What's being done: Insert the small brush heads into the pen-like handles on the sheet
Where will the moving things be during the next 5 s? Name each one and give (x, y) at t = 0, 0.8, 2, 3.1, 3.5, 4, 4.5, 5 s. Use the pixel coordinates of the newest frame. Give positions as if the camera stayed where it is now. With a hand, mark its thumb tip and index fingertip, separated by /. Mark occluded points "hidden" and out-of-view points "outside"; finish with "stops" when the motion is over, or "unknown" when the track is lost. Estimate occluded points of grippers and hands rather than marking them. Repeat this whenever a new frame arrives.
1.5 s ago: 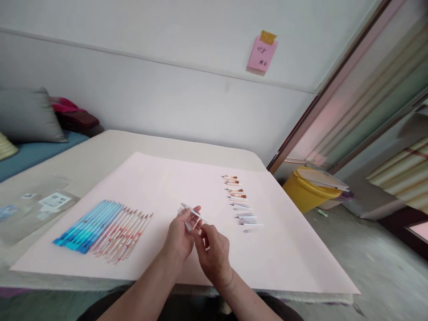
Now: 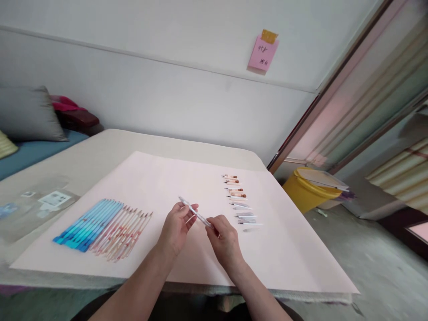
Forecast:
white pen-like handle: (201, 218) (199, 216) (196, 216) (196, 216) (195, 216) (195, 217) (195, 217) (191, 219)
left hand: (190, 206)/(190, 205) (191, 205)/(190, 205) (186, 200)/(185, 197) (188, 202)/(182, 196) stops
right hand: (212, 226)/(205, 223) (209, 222)/(203, 221) (205, 228)/(200, 226) (203, 228)/(200, 226) (203, 228)/(200, 226) (203, 229)/(200, 226) (202, 231)/(201, 229) (197, 240)/(194, 230)

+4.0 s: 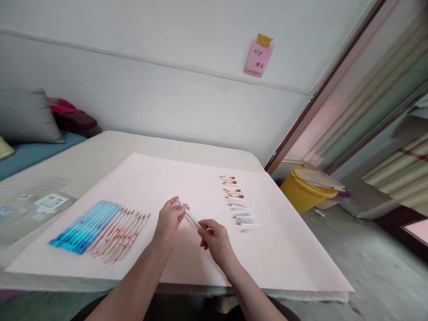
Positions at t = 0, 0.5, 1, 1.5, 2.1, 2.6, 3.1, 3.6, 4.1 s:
white pen-like handle: (192, 218) (192, 218) (188, 220) (188, 223) (164, 213) (145, 242) stops
left hand: (186, 204)/(180, 198) (186, 204)/(180, 195) (181, 203)/(177, 197) (187, 205)/(182, 198) (158, 216)/(164, 213) (151, 218)/(151, 218) (148, 221)/(150, 220) (177, 222)/(172, 225) (181, 227)/(177, 228)
right hand: (200, 229)/(197, 226) (199, 231)/(198, 230) (194, 241)/(191, 230) (193, 239)/(192, 229) (198, 229)/(198, 227) (226, 209)/(225, 210) (259, 214)/(254, 213) (255, 231)/(249, 229) (262, 233)/(257, 226)

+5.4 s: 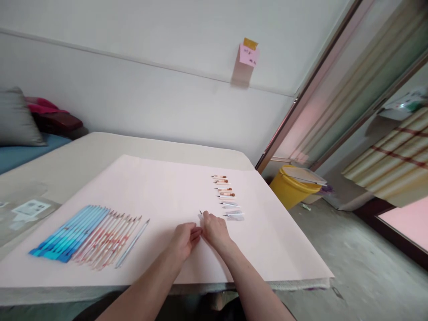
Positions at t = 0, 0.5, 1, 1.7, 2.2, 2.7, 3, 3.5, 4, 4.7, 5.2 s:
white brush head with thin stem: (201, 215) (191, 218) (197, 215) (191, 214) (191, 215) (185, 212) (184, 212) (183, 210) (182, 211) (180, 210) (176, 209)
white pen-like handle: (235, 218) (235, 218) (235, 218) (235, 218) (235, 218) (235, 218) (236, 219) (233, 218) (219, 220) (207, 217) (196, 217)
left hand: (198, 224)/(198, 224) (192, 216)/(192, 216) (178, 207)/(176, 207) (187, 208)/(185, 210) (193, 212)/(190, 214) (184, 210)/(181, 210) (182, 208)/(180, 209) (182, 208)/(178, 209) (181, 208)/(178, 208) (178, 208)/(175, 209) (177, 207)/(173, 208)
right hand: (207, 224)/(205, 219) (198, 226)/(196, 223) (211, 218)/(209, 223) (208, 219)/(205, 225) (202, 221)/(199, 224) (239, 213)/(236, 213) (246, 219)/(242, 217) (244, 220)/(238, 219) (235, 221)/(229, 219) (214, 221)/(211, 220) (207, 223)/(202, 221)

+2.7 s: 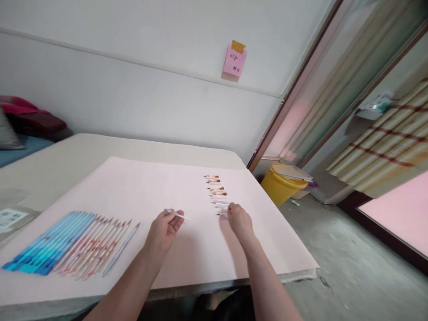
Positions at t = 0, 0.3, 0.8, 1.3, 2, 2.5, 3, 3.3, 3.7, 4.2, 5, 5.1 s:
white brush head with thin stem: (176, 214) (175, 213) (174, 212) (173, 212) (171, 212) (166, 212) stops
white pen-like handle: (225, 217) (226, 217) (224, 217) (210, 220) (197, 218) (186, 218) (183, 218) (182, 217) (183, 217) (184, 217) (182, 215) (181, 215)
right hand: (230, 212)/(228, 212) (237, 217)/(233, 215) (235, 219)/(230, 217) (227, 220)/(221, 219) (206, 221)/(203, 220) (198, 223)/(194, 222) (194, 223)/(192, 226) (193, 222)/(190, 226) (195, 221)/(191, 226) (192, 223)/(189, 223) stops

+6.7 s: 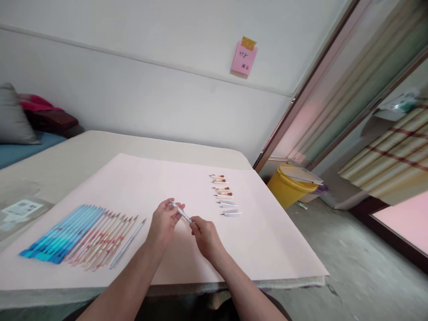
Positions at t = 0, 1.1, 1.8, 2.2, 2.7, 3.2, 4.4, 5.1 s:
left hand: (178, 206)/(175, 200) (178, 203)/(175, 197) (174, 199)/(175, 197) (172, 199)/(172, 199) (173, 199)/(173, 199) (172, 200)/(173, 199) (139, 222)/(144, 219) (139, 223)/(141, 224)
right hand: (194, 223)/(190, 229) (192, 223)/(186, 226) (191, 226)/(184, 228) (190, 224)/(187, 232) (189, 226)/(182, 230) (187, 227)/(184, 233) (200, 213)/(197, 218) (217, 203)/(216, 205)

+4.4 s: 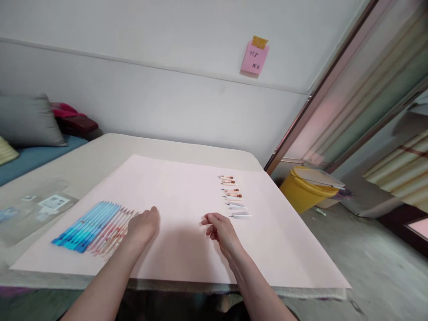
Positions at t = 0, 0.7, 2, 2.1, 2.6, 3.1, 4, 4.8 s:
white brush head with thin stem: (239, 215) hidden (235, 215) (232, 216) (218, 218) (206, 218) (201, 221) (193, 219)
white pen-like handle: (239, 212) hidden (234, 213) (230, 213) (216, 215) (204, 214) stops
left hand: (151, 219)/(156, 217) (151, 220)/(153, 221) (198, 231)/(196, 234) (203, 232)/(201, 235) (206, 227)/(203, 229) (199, 224)/(197, 223) (187, 213)/(185, 212) (179, 205)/(178, 204)
right hand: (209, 213)/(206, 218) (226, 204)/(225, 206) (245, 219)/(237, 214) (241, 219)/(234, 214) (226, 221)/(221, 218) (216, 224)/(213, 222) (215, 226)/(213, 226) (206, 227)/(204, 229)

